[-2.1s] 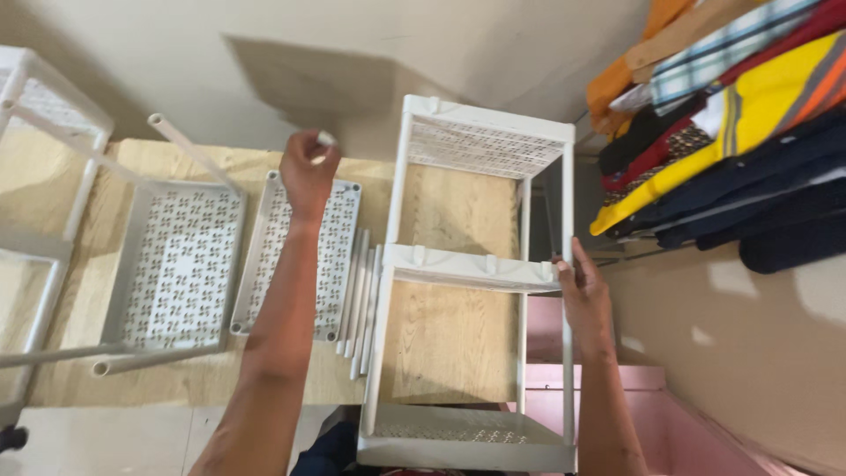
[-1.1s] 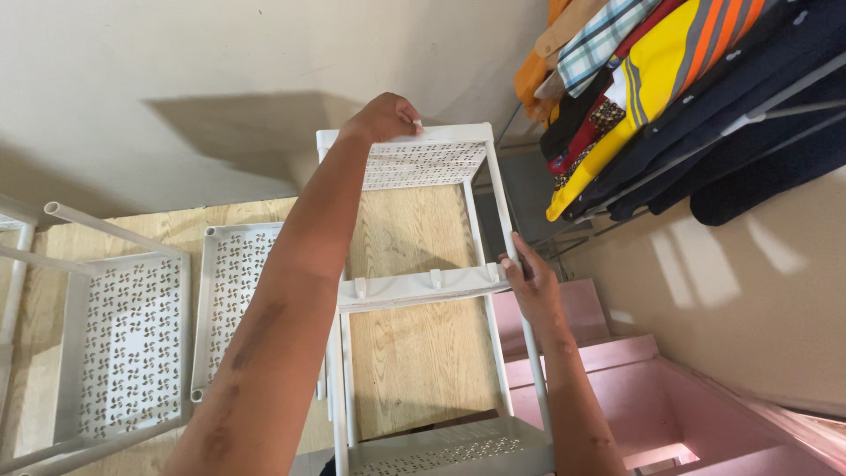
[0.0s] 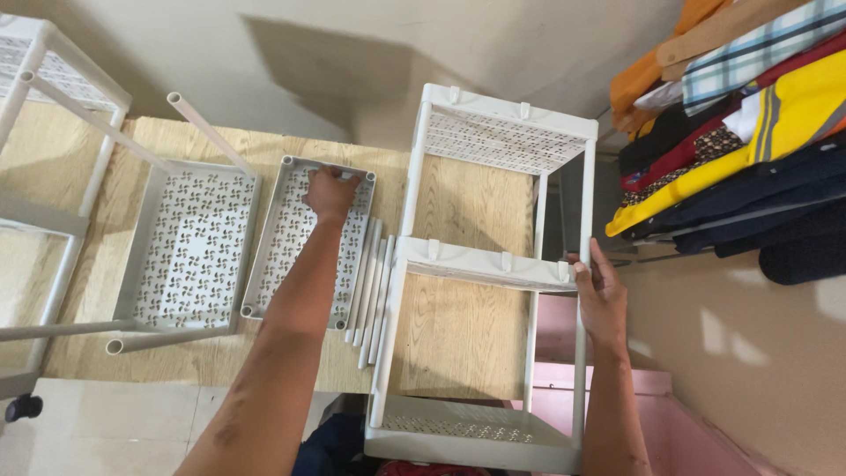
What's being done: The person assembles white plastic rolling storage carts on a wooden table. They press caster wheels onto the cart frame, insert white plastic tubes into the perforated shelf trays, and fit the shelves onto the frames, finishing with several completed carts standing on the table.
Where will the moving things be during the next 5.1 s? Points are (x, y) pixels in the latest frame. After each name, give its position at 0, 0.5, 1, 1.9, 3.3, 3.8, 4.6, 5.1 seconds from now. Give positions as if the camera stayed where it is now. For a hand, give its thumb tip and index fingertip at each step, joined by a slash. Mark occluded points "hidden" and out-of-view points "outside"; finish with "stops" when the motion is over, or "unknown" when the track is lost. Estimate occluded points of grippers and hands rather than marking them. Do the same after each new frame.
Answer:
white perforated shelf tray: (308, 243) (308, 243) (308, 243) (308, 243) (311, 244) (272, 215) (121, 201) (120, 199)
small white plastic hook: (346, 176) (421, 94) (569, 112) (567, 120) (567, 120) (567, 120) hidden hidden
left hand: (360, 178)/(339, 174) (420, 110)/(406, 88) (563, 121)/(562, 105) (487, 203)/(493, 188) (309, 372)/(313, 369) (118, 443)/(69, 396) outside outside
right hand: (579, 266)/(591, 242) (576, 267)/(588, 243) (571, 270)/(585, 244) (575, 262)/(590, 240) (326, 411)/(363, 361) (293, 368)/(326, 305) (109, 301)/(170, 245) (132, 292)/(173, 242)

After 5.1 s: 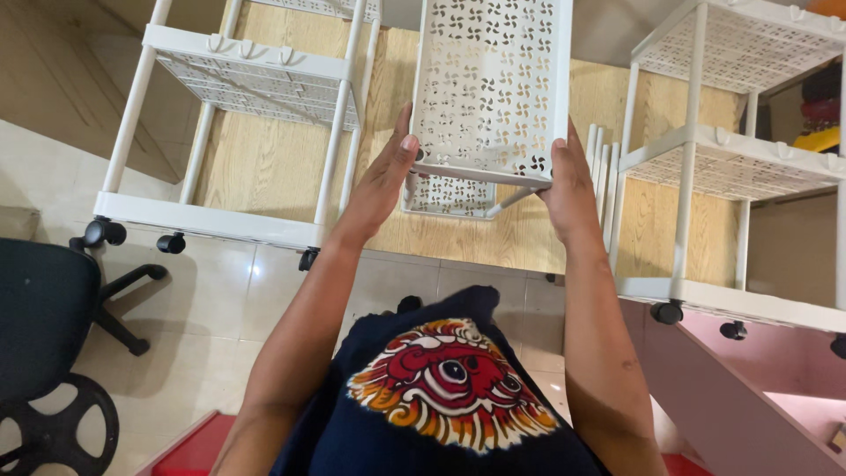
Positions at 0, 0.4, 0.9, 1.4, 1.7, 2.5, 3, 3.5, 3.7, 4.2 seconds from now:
white perforated shelf tray: (489, 77) (488, 81) (488, 81) (486, 83) (491, 88) (488, 94) (490, 89) (526, 85) (530, 96) (524, 94)
white base tray with four upright tubes: (449, 194) (449, 194) (449, 194) (449, 194) (449, 194) (456, 198) (454, 199) (454, 181) (498, 180) (502, 179)
left hand: (407, 137)/(405, 103) (405, 138)/(406, 111) (412, 142)/(415, 113) (405, 140)/(419, 116) (409, 144)/(419, 126) (409, 149)/(422, 177) (409, 150)/(420, 179) (397, 91)/(383, 101) (469, 153)/(430, 114) (465, 190)/(444, 168)
right hand: (562, 138)/(556, 108) (554, 152)/(558, 114) (559, 147)/(549, 129) (559, 150)/(570, 119) (569, 162)/(544, 146) (560, 168)/(532, 169) (556, 167)/(536, 154) (516, 198)/(486, 184) (455, 209)/(471, 178) (598, 129)/(633, 103)

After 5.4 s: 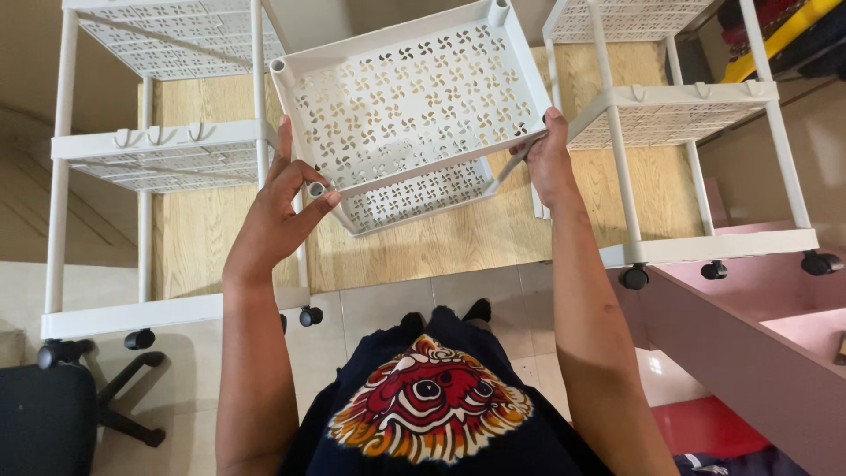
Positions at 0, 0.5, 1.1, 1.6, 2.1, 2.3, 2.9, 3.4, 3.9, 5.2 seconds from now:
white perforated shelf tray: (412, 103) (410, 105) (417, 102) (388, 96) (378, 102) (377, 103) (381, 104) (394, 100) (399, 95) (394, 109)
white base tray with four upright tubes: (418, 192) (414, 192) (409, 191) (395, 183) (415, 204) (416, 206) (417, 212) (410, 210) (400, 207) (402, 207)
left hand: (338, 193)/(324, 189) (330, 189)/(282, 138) (310, 173)/(321, 160) (368, 166)/(344, 158) (381, 197)/(383, 182) (380, 200)/(377, 181) (373, 201)/(376, 190) (362, 183)/(372, 181) (336, 178)/(356, 193) (343, 262)/(341, 251)
right hand: (555, 109)/(520, 119) (552, 117)/(523, 125) (557, 130)/(530, 131) (439, 209)/(458, 178) (536, 138)/(496, 121) (530, 136)/(491, 124) (508, 143)/(476, 141) (501, 146)/(476, 140) (484, 162)/(464, 173) (530, 205)/(537, 191)

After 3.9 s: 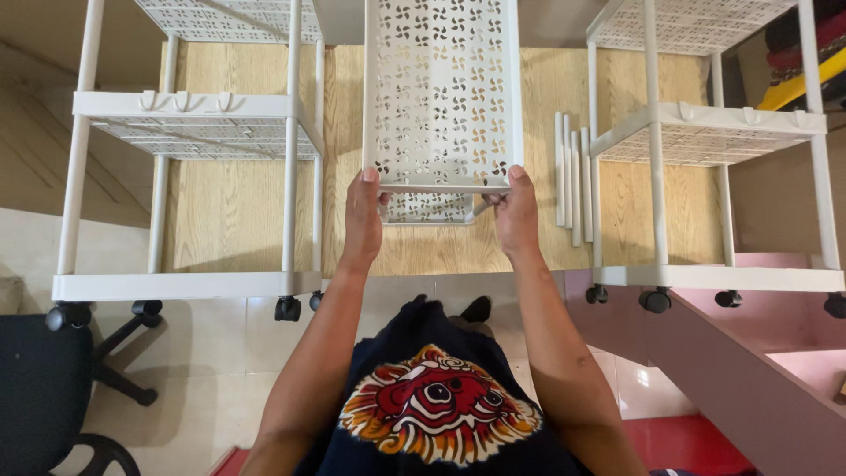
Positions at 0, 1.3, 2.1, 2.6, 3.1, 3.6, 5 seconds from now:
white plastic tube: (559, 168) (555, 167) (626, 112) (586, 128) (612, 122) (625, 97) (604, 111)
white plastic tube: (568, 171) (568, 171) hidden hidden hidden hidden (545, 156)
left hand: (368, 167)/(384, 184) (364, 254)/(363, 242) (368, 172)/(362, 148) (367, 172)/(363, 149) (371, 177)/(368, 153) (366, 177)/(367, 152) (364, 170)/(361, 147)
right hand: (519, 166)/(495, 174) (552, 211)/(561, 198) (521, 176)/(528, 161) (511, 184)/(524, 149) (552, 116)/(548, 147) (546, 131)/(572, 161) (564, 198)/(574, 190)

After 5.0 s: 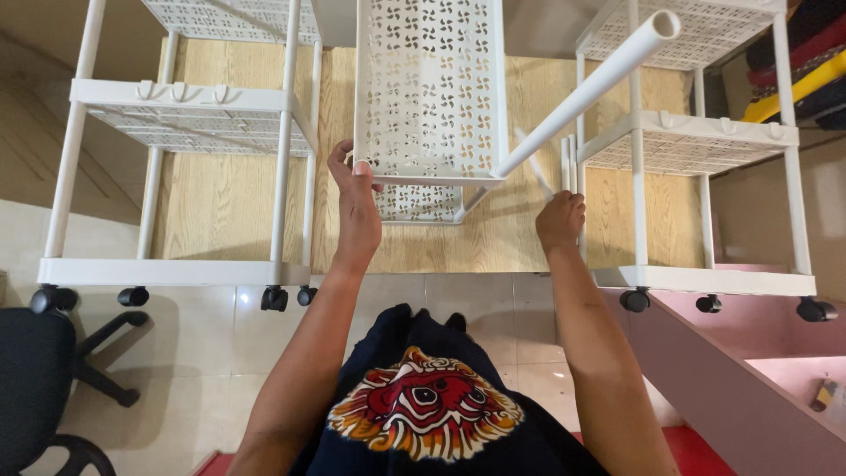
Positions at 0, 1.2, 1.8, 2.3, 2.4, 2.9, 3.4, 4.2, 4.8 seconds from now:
white perforated shelf tray: (430, 82) (421, 88) (418, 94) (417, 95) (417, 95) (417, 102) (415, 99) (425, 91) (435, 97)
white plastic tube: (535, 163) outside outside outside outside outside outside outside outside
white plastic tube: (566, 169) (566, 169) (566, 169) (566, 169) (566, 169) (566, 169) (566, 169) (566, 169) (555, 155)
left hand: (355, 162)/(354, 142) (342, 165)/(346, 156) (338, 167)/(341, 159) (336, 168)/(342, 160) (336, 169)/(342, 162) (337, 172)/(339, 163) (336, 173)/(341, 166) (345, 171)/(340, 152) (365, 173)/(371, 157)
right hand: (552, 203)/(562, 196) outside outside outside outside outside outside (544, 50)/(558, 42) (538, 181)/(551, 186)

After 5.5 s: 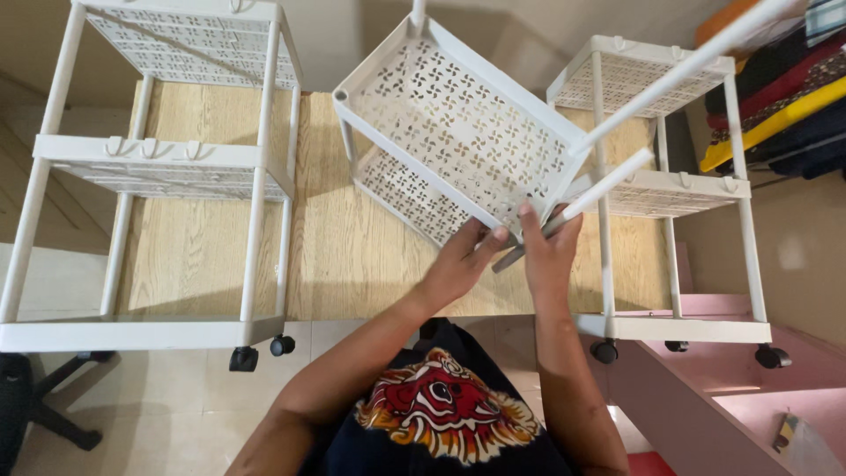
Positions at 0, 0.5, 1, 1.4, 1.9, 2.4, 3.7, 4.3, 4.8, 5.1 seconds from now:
white perforated shelf tray: (460, 132) (462, 98) (473, 106) (474, 109) (474, 109) (475, 107) (464, 108) (450, 122) stops
white base tray with four upright tubes: (416, 196) (430, 180) (385, 199) (385, 199) (385, 199) (385, 199) (432, 185) (429, 198) stops
white plastic tube: (681, 73) (613, 17) (592, 7) (592, 7) (592, 7) (592, 7) (552, 54) (559, 76) stops
white plastic tube: (419, 13) outside (352, 10) (352, 10) (352, 10) (352, 10) (357, 27) (357, 41) stops
white plastic tube: (579, 205) (598, 132) (374, 106) (324, 63) (309, 63) (321, 67) (337, 74) (288, 77) stops
white plastic tube: (546, 227) (546, 227) (546, 227) (546, 227) (546, 227) (546, 227) hidden (539, 230) (697, 156) (662, 134)
left hand: (510, 233)/(504, 228) (368, 127)/(364, 116) (333, 160)/(374, 160) (330, 156)/(373, 164) (336, 153)/(375, 166) (353, 150)/(378, 145) (339, 169)/(374, 167) (306, 171)/(347, 165) stops
right hand: (530, 211)/(550, 203) (566, 142)/(574, 142) (404, 81)/(410, 126) (356, 59)/(373, 104) (338, 79)/(369, 111) (341, 96)/(345, 109) (512, 183)/(512, 174) (533, 251)/(541, 241) (671, 159)/(657, 176) (636, 121)/(623, 155)

